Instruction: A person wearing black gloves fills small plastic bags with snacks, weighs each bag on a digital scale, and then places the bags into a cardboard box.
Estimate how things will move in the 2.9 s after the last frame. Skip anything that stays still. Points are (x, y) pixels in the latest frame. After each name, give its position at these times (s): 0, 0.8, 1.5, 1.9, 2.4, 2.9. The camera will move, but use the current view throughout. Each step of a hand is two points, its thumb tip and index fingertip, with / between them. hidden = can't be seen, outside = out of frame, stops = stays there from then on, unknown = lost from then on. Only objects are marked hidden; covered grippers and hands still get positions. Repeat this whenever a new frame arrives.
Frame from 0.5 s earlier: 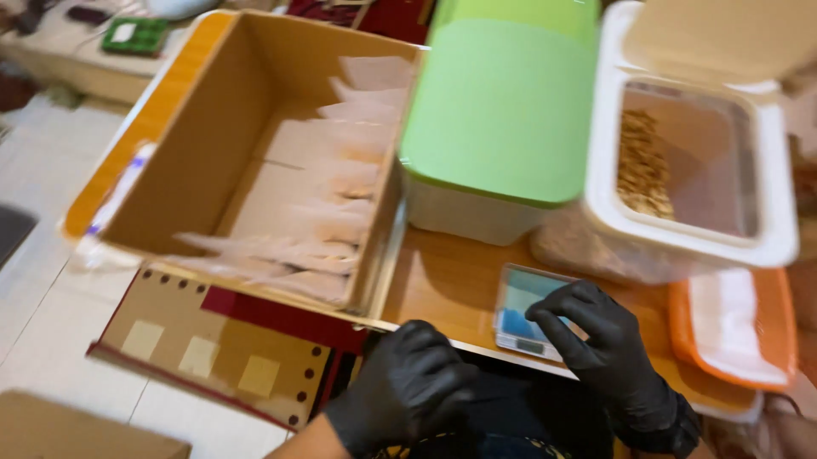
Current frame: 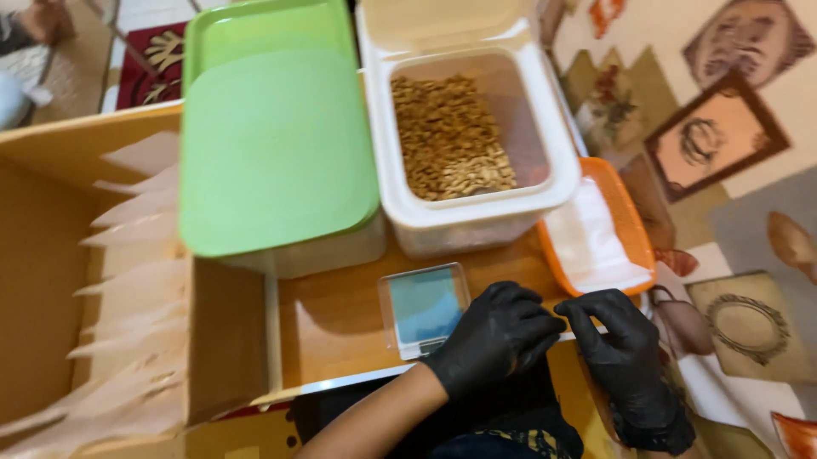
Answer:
translucent plastic bag: (590, 242) (533, 215) (481, 290) (393, 332) (395, 323) (392, 324)
left hand: (559, 331)/(554, 328) (562, 270)/(574, 249) (409, 300)/(428, 287) (289, 351)/(310, 334) (287, 342)/(300, 329) (276, 346)/(299, 363)
right hand: (574, 307)/(564, 309) (593, 255)/(596, 234) (517, 282)/(516, 279) (433, 290)/(428, 289) (423, 280)/(424, 289) (430, 277)/(432, 300)

